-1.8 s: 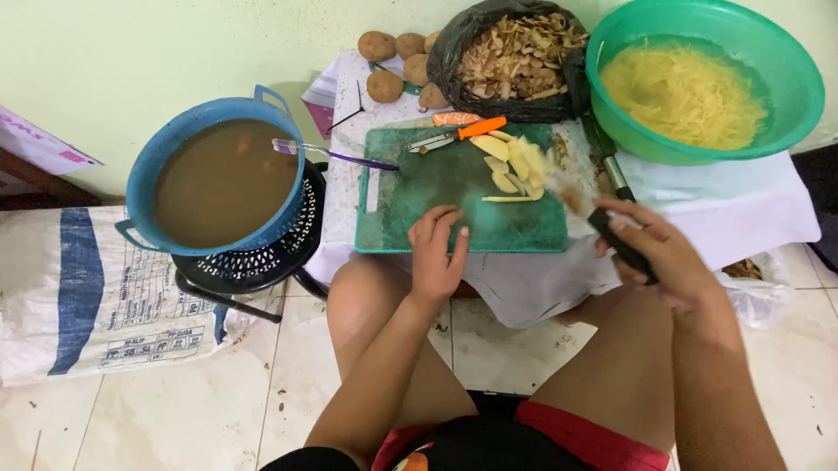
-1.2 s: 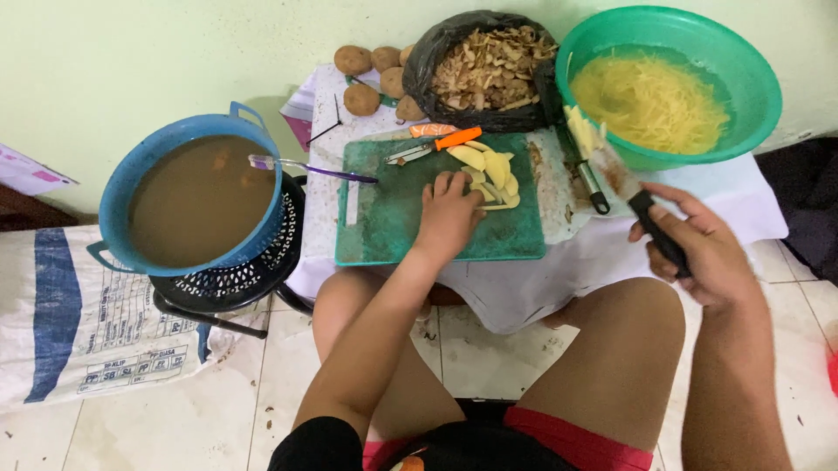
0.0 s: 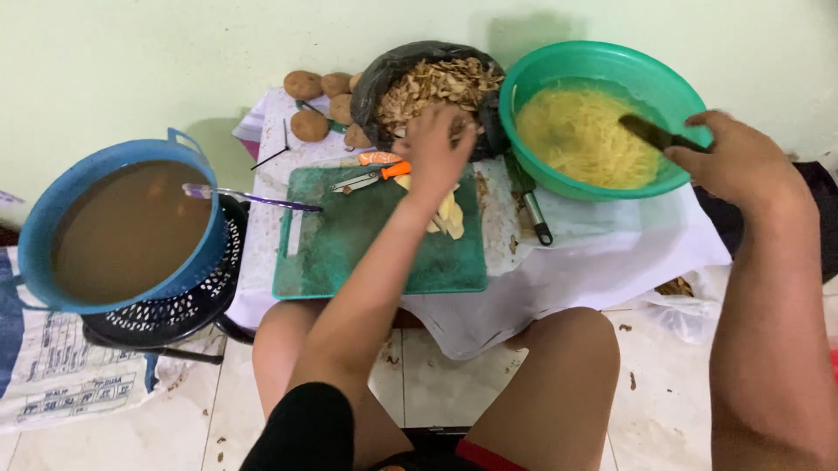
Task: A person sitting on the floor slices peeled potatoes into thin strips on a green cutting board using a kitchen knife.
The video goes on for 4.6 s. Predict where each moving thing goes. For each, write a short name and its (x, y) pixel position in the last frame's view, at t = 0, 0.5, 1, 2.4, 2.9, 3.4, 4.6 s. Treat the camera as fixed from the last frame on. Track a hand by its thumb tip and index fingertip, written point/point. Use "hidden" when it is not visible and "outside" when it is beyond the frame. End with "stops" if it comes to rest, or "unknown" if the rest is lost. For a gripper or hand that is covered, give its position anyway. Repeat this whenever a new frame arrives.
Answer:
black-handled kitchen knife: (661, 139) (607, 132) (528, 193) (459, 189) (474, 187) (444, 265) (400, 251)
peeled potato slice: hidden hidden hidden (373, 245) (378, 244) (401, 244) (392, 244)
left hand: (471, 129)/(462, 116) (415, 199)/(423, 175) (413, 180)/(415, 179) (368, 241)/(369, 238) (371, 241)/(369, 235) (391, 237)/(386, 229) (399, 262)/(396, 245)
right hand: (676, 156)/(698, 127) (618, 154)/(628, 143) (553, 217)/(552, 204) (472, 203)/(455, 185) (498, 206)/(486, 183) (459, 294)/(458, 269) (415, 285)/(411, 255)

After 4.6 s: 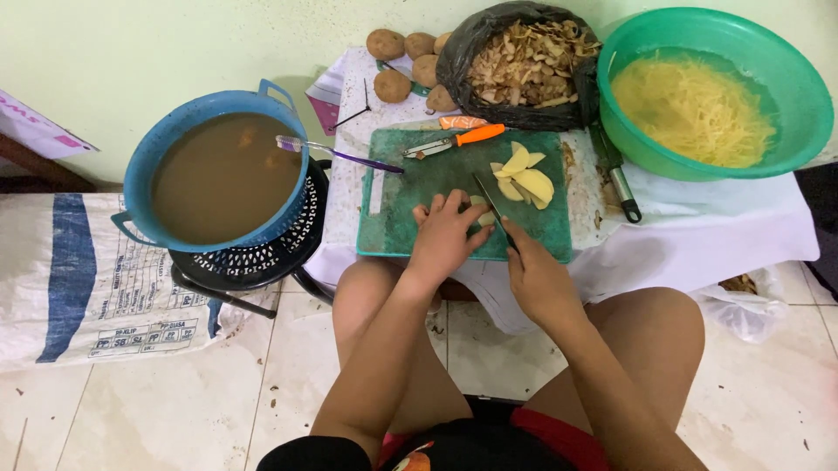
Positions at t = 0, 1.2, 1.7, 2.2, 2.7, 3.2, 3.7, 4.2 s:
black-handled kitchen knife: (498, 216) (503, 224) (522, 244) (503, 228) (518, 249) (496, 219) (520, 256) (499, 228)
right hand: (514, 250)/(507, 221) (520, 258)/(512, 230) (537, 268)/(528, 238) (520, 258)/(515, 233) (531, 276)/(523, 245) (511, 252)/(505, 224) (534, 285)/(528, 254) (516, 260)/(510, 232)

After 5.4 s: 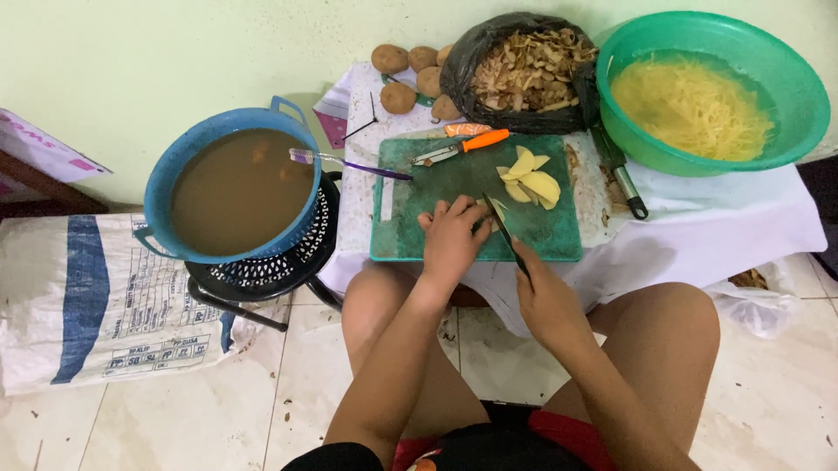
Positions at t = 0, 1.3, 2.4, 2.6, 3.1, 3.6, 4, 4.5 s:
black-handled kitchen knife: (507, 238) (516, 249) (516, 244) (509, 242) (519, 261) (500, 234) (513, 254) (507, 238)
right hand: (523, 269)/(517, 241) (528, 279)/(523, 250) (529, 272)/(522, 242) (520, 272)/(515, 241) (529, 290)/(525, 258) (515, 266)/(510, 237) (529, 290)/(522, 261) (522, 267)/(515, 238)

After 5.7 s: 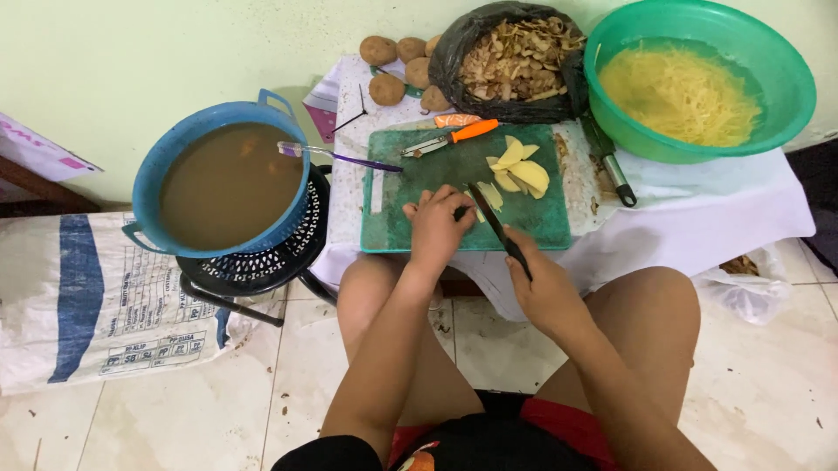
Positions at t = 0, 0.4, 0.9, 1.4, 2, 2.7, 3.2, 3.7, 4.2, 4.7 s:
black-handled kitchen knife: (500, 230) (484, 215) (500, 230) (496, 228) (502, 234) (499, 230) (503, 238) (541, 231) (541, 242) (541, 246)
right hand: (516, 258)/(509, 231) (498, 242)/(492, 216) (519, 254)/(509, 229) (511, 252)/(503, 226) (517, 258)/(510, 233) (515, 256)/(506, 230) (518, 267)/(510, 239) (555, 257)/(549, 233) (556, 251)/(544, 231) (560, 249)/(543, 233)

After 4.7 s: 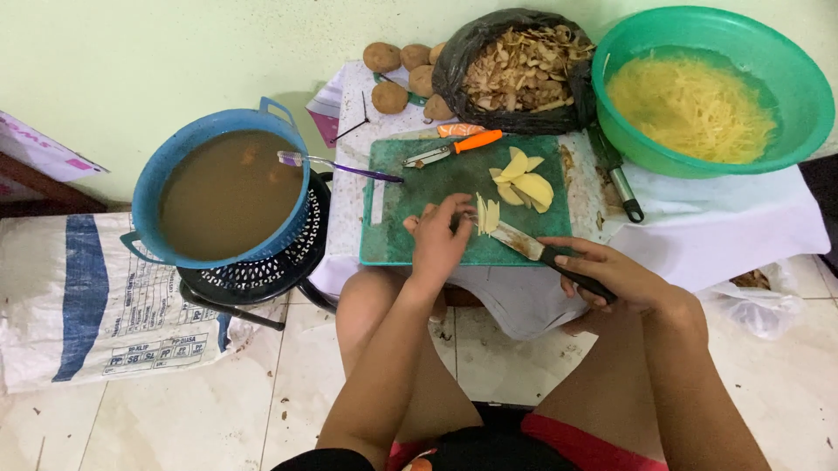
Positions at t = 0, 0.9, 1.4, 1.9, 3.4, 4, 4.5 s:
black-handled kitchen knife: (543, 254) (712, 136) (764, 140) (646, 136) (508, 248) (491, 237) (494, 244)
peeled potato slice: (487, 216) (659, 114) hidden hidden hidden hidden hidden
left hand: (466, 217)/(470, 198) (471, 221)/(466, 198) (476, 224)/(473, 208) (504, 204)/(509, 188) (462, 213)/(457, 197) (464, 219)/(467, 212) (465, 219)/(468, 206)
right hand: (563, 258)/(546, 240) (721, 130)/(709, 137) (782, 146)/(784, 147) (645, 160)/(654, 138) (518, 267)/(517, 250) (500, 262)/(494, 234) (501, 271)/(497, 241)

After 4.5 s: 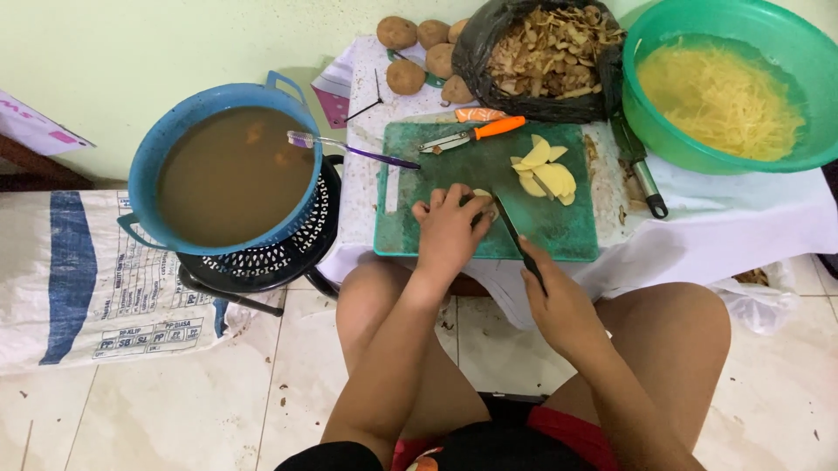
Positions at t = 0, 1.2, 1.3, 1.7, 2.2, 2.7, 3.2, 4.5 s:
black-handled kitchen knife: (520, 243) (520, 249) (522, 246) (513, 236) (524, 253) (509, 233) (518, 253) (514, 226)
right hand: (529, 272)/(522, 240) (532, 278)/(524, 244) (536, 279)/(529, 246) (526, 264)/(518, 231) (535, 281)/(529, 249) (524, 262)/(515, 233) (531, 287)/(524, 256) (528, 255)/(519, 227)

